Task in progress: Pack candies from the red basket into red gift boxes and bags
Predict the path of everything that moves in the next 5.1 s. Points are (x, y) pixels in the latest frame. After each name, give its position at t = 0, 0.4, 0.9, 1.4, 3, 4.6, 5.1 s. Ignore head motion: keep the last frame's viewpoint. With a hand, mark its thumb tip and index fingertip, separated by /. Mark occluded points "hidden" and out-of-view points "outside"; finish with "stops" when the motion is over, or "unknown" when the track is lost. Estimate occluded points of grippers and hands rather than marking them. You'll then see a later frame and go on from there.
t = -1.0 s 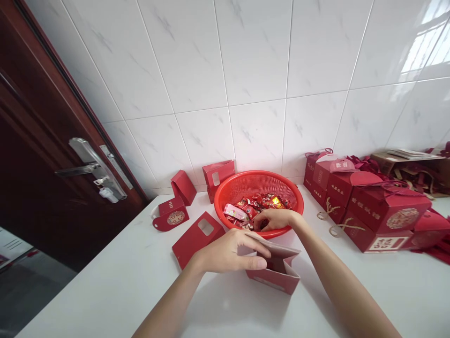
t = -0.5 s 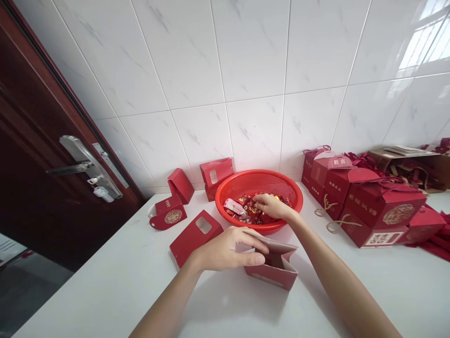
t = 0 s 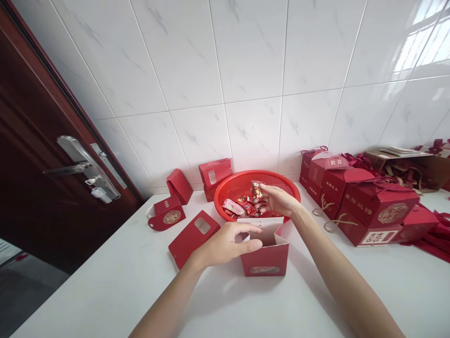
red gift bag with window: (264, 252) (254, 250) (252, 254) (247, 248) (251, 255) hidden (441, 264)
red gift bag with window: (193, 237) (193, 237) (193, 237) (193, 237) (193, 237) (193, 237) (201, 242)
handful of red wrapped candies: (259, 195) (255, 206) (256, 241) (249, 263) (254, 269) hidden hidden
left hand: (263, 244)/(264, 232) (253, 245)/(254, 227) (254, 248)/(259, 227) (248, 233)/(254, 223) (234, 214)/(233, 208) (214, 200)/(218, 197) (209, 244)/(205, 211)
right hand: (255, 187)/(256, 193) (254, 213)/(253, 201) (258, 227)/(256, 230) (264, 216)/(263, 206) (257, 207)/(264, 217) (349, 221)/(350, 227) (297, 248)/(295, 249)

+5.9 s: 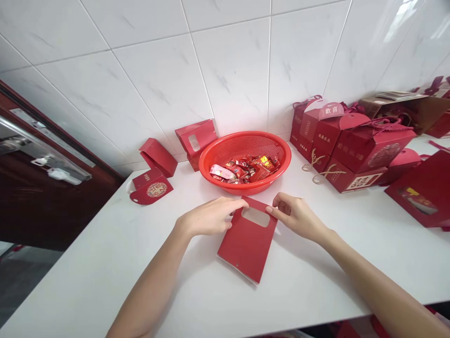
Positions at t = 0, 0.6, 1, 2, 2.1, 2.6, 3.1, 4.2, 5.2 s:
red gift bag with window: (248, 238) (244, 239) (243, 237) (232, 235) (232, 234) (235, 212) (238, 210) stops
left hand: (232, 223)/(248, 217) (227, 218)/(230, 210) (223, 217)/(224, 208) (239, 200)/(219, 210) (240, 201)/(220, 211) (225, 175)/(225, 189) (222, 170)/(225, 186) (253, 188)/(254, 175) (250, 151)/(249, 142)
right hand: (266, 207)/(276, 214) (264, 232)/(258, 202) (269, 248)/(245, 208) (257, 213)/(258, 205) (255, 210)/(256, 208) (247, 178)/(256, 193) (256, 171)/(255, 162) (258, 154)/(261, 149) (252, 143)/(260, 148)

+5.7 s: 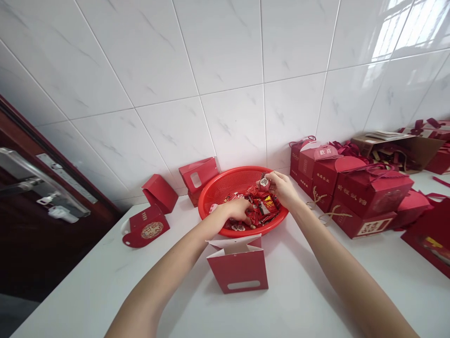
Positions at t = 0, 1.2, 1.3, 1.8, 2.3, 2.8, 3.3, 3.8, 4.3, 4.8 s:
right hand: (264, 175)/(269, 179) (258, 180)/(261, 184) (258, 181)/(261, 184) (261, 177)/(265, 181) (263, 176)/(266, 180) (264, 176)/(265, 179) (263, 177)/(263, 178) (268, 174)/(267, 176) stops

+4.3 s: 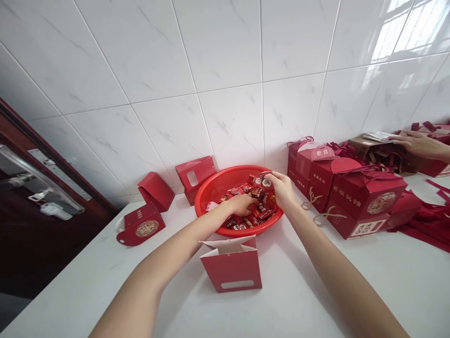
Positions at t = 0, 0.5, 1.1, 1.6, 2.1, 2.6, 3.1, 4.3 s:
handful of red wrapped candies: (264, 183) (264, 182) (264, 183) (264, 183) (263, 184) (264, 183) (266, 218) (255, 232)
left hand: (250, 211)/(258, 207) (254, 217)/(263, 213) (247, 195)/(253, 195) (244, 198)/(253, 201) (247, 211)/(251, 211) (245, 204)/(252, 201) (211, 212)/(215, 199) (216, 238)/(227, 235)
right hand: (265, 175)/(263, 175) (265, 175)/(264, 176) (265, 175)/(263, 175) (264, 175)/(262, 176) (264, 176)/(262, 177) (264, 174)/(263, 173) (262, 196)/(258, 201) (247, 217)/(246, 222)

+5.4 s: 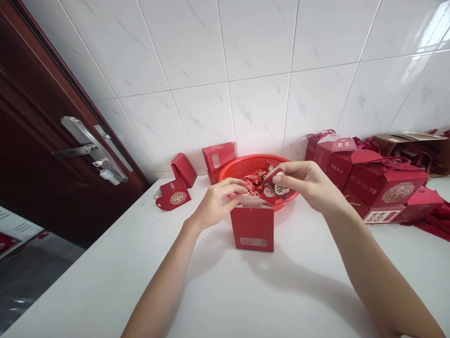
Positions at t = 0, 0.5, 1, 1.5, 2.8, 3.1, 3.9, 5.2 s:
red gift bag with window: (253, 225) (255, 226) (255, 227) (256, 226) (256, 223) (270, 224) outside (437, 218)
handful of red wrapped candies: (276, 188) (260, 194) (258, 193) (256, 195) (256, 238) (268, 240) hidden hidden
left hand: (242, 196)/(250, 198) (249, 207)/(254, 195) (249, 211)/(255, 197) (249, 212)/(255, 196) (244, 205)/(244, 208) (245, 208)/(245, 210) (246, 203)/(245, 204) (162, 193)/(164, 188)
right hand: (272, 177)/(267, 183) (259, 186)/(253, 192) (258, 178)/(251, 180) (252, 189)/(246, 190) (263, 201)/(275, 204) (283, 202)/(292, 209) outside (288, 237)/(284, 243)

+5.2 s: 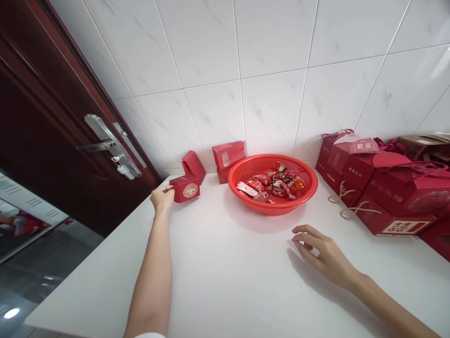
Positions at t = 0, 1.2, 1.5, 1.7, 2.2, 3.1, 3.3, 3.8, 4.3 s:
small red box with gold emblem: (184, 189) (288, 245) (290, 249) (289, 251) (286, 245) (273, 245) (272, 243) (267, 245) (266, 238)
left hand: (173, 189)/(175, 185) (275, 230)/(283, 245) (281, 244)/(278, 256) (283, 245)/(287, 242) (282, 252)/(285, 226) (254, 258)/(266, 223) (254, 262)/(268, 222) (250, 262)/(257, 220) (249, 255)/(257, 213)
right hand: (299, 241)/(294, 247) (301, 239)/(294, 229) (298, 247)/(291, 239) (301, 254)/(295, 249) (309, 278)/(295, 271) (294, 267)/(288, 217) (292, 262)/(286, 215) (289, 262)/(278, 217) (287, 249)/(278, 210)

